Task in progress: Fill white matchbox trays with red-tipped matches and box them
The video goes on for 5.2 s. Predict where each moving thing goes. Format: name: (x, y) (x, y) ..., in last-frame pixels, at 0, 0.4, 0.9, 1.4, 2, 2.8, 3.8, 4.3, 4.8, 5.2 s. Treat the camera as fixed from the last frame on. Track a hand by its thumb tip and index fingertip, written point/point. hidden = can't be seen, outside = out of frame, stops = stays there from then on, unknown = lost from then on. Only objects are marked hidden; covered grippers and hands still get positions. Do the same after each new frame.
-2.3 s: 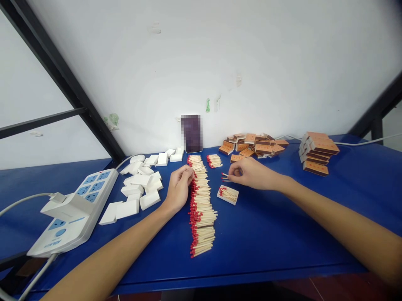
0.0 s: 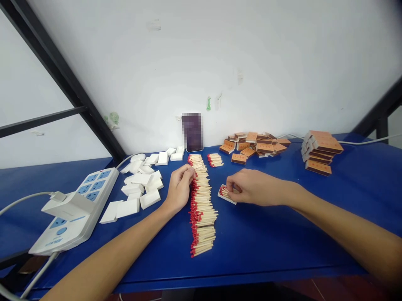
white matchbox tray: (227, 195) (229, 188) (231, 194) (231, 193) (228, 183) (231, 191) stops
right hand: (229, 195)/(237, 196) (227, 196)/(232, 191) (232, 200)/(229, 192) (231, 195)/(230, 189) (231, 190)/(223, 181) (229, 198)/(229, 190) (222, 168)/(219, 168) (221, 170)/(223, 172) (221, 171)/(223, 172) (221, 171)/(217, 170)

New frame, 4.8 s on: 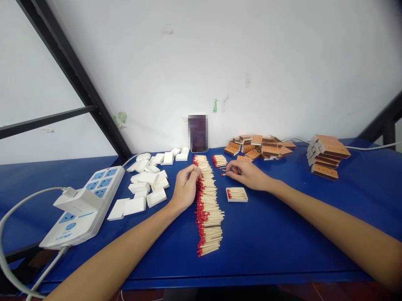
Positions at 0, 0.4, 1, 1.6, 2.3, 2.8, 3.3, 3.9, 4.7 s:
right hand: (227, 173)/(228, 174) (227, 172)/(222, 172) (228, 170)/(224, 169) (226, 172)/(221, 167) (228, 171)/(223, 170) (230, 170)/(224, 171) (228, 169)/(223, 169) (226, 170)/(227, 173) (228, 169)/(223, 170)

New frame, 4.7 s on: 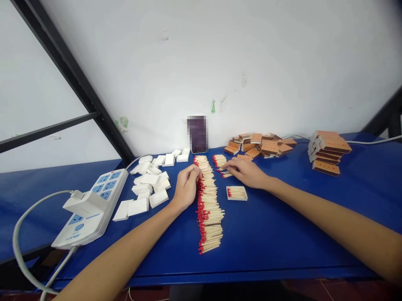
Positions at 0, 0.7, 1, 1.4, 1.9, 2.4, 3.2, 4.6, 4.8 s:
small bunch of red-tipped matches: (227, 174) (227, 175) (227, 174) (226, 174) (227, 176) (227, 175) (228, 176) (231, 179) (234, 180)
left hand: (198, 168)/(199, 180) (199, 167)/(200, 178) (194, 166)/(195, 176) (193, 166)/(198, 168) (188, 168)/(193, 167) (194, 174)/(196, 170) stops
right hand: (228, 168)/(223, 170) (227, 168)/(228, 170) (228, 168)/(229, 171) (228, 169)/(229, 173) (230, 169)/(228, 172) (231, 168)/(221, 168) (227, 169)/(228, 172) (233, 178)/(236, 182) (235, 178)/(240, 181)

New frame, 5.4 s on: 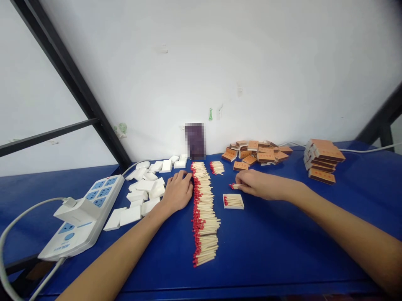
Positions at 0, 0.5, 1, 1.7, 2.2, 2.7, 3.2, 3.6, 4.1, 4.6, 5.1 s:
small bunch of red-tipped matches: (236, 186) (234, 185) (231, 191) (232, 199) (230, 199) hidden hidden hidden hidden hidden hidden
right hand: (236, 187)/(244, 191) (237, 188)/(242, 190) (232, 193)/(242, 196) (236, 203)/(242, 205) (233, 201)/(235, 204) (231, 206)/(230, 200) (235, 202)/(227, 194) (231, 201)/(226, 197) (229, 206)/(234, 203) (228, 206)/(234, 204) (229, 206)/(232, 199)

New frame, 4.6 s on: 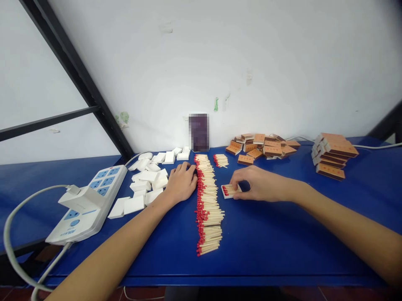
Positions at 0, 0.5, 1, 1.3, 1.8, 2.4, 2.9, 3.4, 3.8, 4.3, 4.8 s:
orange matchbox sleeve: (273, 150) (273, 150) (273, 150) (273, 150) (268, 160) (268, 166) stops
left hand: (195, 174)/(196, 171) (195, 174)/(196, 171) (194, 173)/(194, 168) (188, 172)/(192, 170) (191, 173)/(192, 172) stops
right hand: (232, 198)/(238, 196) (233, 198)/(237, 191) (226, 168)/(224, 166) (228, 168)/(227, 170) (230, 167)/(230, 169) (229, 168)/(227, 170) (231, 170)/(230, 173) (232, 171)/(228, 172) (228, 172)/(223, 171) (230, 172)/(223, 173) (230, 171)/(223, 168)

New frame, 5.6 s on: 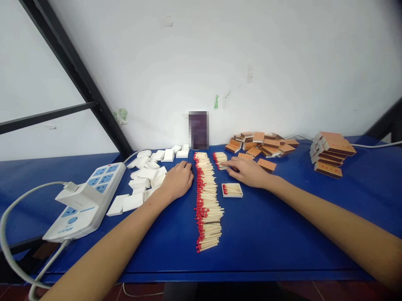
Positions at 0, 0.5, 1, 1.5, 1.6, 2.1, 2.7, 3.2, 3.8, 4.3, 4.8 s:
small bunch of red-tipped matches: (224, 166) (223, 167) (225, 170) (234, 178) (235, 178) (238, 178) (238, 179) (240, 176) (233, 186) (233, 186) hidden
right hand: (228, 169)/(220, 165) (228, 169)/(221, 165) (228, 170)/(224, 171) (234, 177)/(238, 180) (235, 177)/(239, 180) (240, 177)/(241, 180) (241, 179)/(240, 181) (246, 177)/(244, 181) (237, 189)/(233, 192) (234, 188)/(234, 191) (230, 184)/(235, 188)

